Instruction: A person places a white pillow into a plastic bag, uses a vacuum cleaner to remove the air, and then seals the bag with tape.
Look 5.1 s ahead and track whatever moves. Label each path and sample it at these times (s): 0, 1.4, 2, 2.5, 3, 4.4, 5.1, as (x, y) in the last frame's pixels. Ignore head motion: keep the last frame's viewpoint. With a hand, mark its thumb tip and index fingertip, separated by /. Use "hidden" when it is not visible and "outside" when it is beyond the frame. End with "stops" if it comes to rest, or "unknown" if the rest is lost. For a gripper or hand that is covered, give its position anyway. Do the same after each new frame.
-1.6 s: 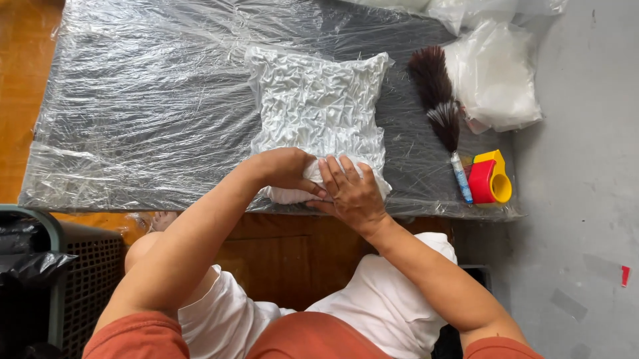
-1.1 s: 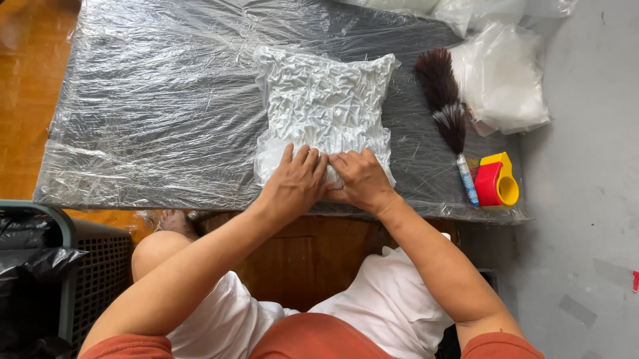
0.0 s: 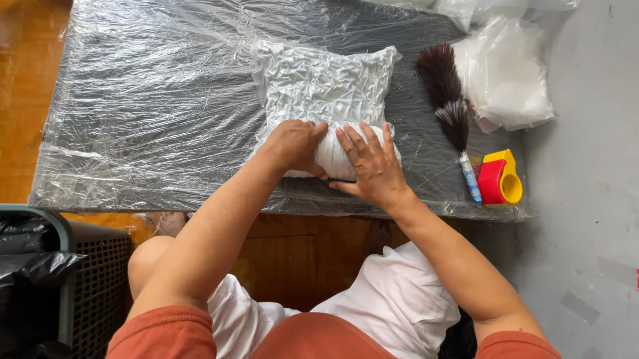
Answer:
white pillow in plastic bag: (326, 115) (324, 97) (329, 100) (330, 125) (334, 151) (328, 127) (328, 126)
left hand: (320, 176)/(316, 135) (327, 153)/(318, 97) (332, 149)/(324, 101) (331, 175)/(324, 129) (336, 188)/(320, 146) (332, 86)/(308, 99) (326, 78)/(316, 96)
right hand: (331, 186)/(336, 130) (336, 139)/(336, 106) (334, 158)/(339, 96) (337, 182)/(343, 127) (345, 197)/(345, 139) (340, 82)/(342, 97) (338, 85)/(346, 96)

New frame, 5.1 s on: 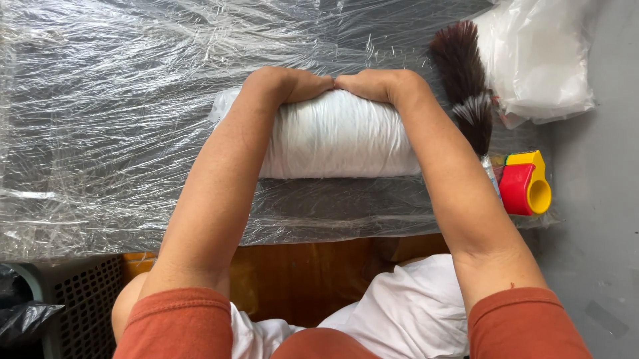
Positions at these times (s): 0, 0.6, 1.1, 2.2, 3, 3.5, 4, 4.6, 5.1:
white pillow in plastic bag: (327, 132) (324, 140) (329, 158) (362, 210) (366, 215) (359, 206) (350, 201) (347, 197) (340, 184)
red and yellow tape dispenser: (524, 184) (524, 184) (524, 184) (524, 184) (524, 184) (524, 184) (532, 164) (611, 189) (462, 178)
left hand: (325, 74)/(312, 93) (329, 93)/(304, 91) (369, 165)/(319, 120) (354, 261)/(356, 187) (356, 254)/(382, 205) (350, 248)/(375, 207) (347, 236)/(357, 201) (347, 230)/(361, 194) (346, 198)/(365, 179)
right hand: (339, 81)/(349, 89) (341, 101)/(349, 115) (352, 131)/(365, 124) (359, 268)/(385, 187) (363, 256)/(394, 214) (401, 265)/(416, 223) (514, 178)/(536, 175) outside/(622, 181) (534, 152)/(494, 137)

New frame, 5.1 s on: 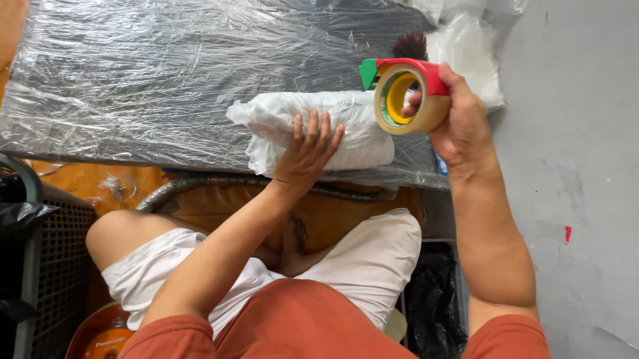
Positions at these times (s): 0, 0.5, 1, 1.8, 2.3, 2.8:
white pillow in plastic bag: (319, 130) (313, 130) (318, 133) (323, 124) (319, 117) (321, 116)
red and yellow tape dispenser: (407, 96) (356, 99) (357, 104) (347, 113) (352, 161) (351, 207)
left hand: (323, 145)/(339, 123) (325, 147)/(339, 122) (321, 147)/(330, 121) (334, 158)/(326, 113) (326, 134)/(320, 97) (329, 161)/(317, 96)
right hand: (448, 69)/(427, 71) (371, 68)/(358, 82) (368, 71)/(357, 90) (352, 102)/(348, 113) (360, 167)/(352, 174) (359, 219)/(350, 214)

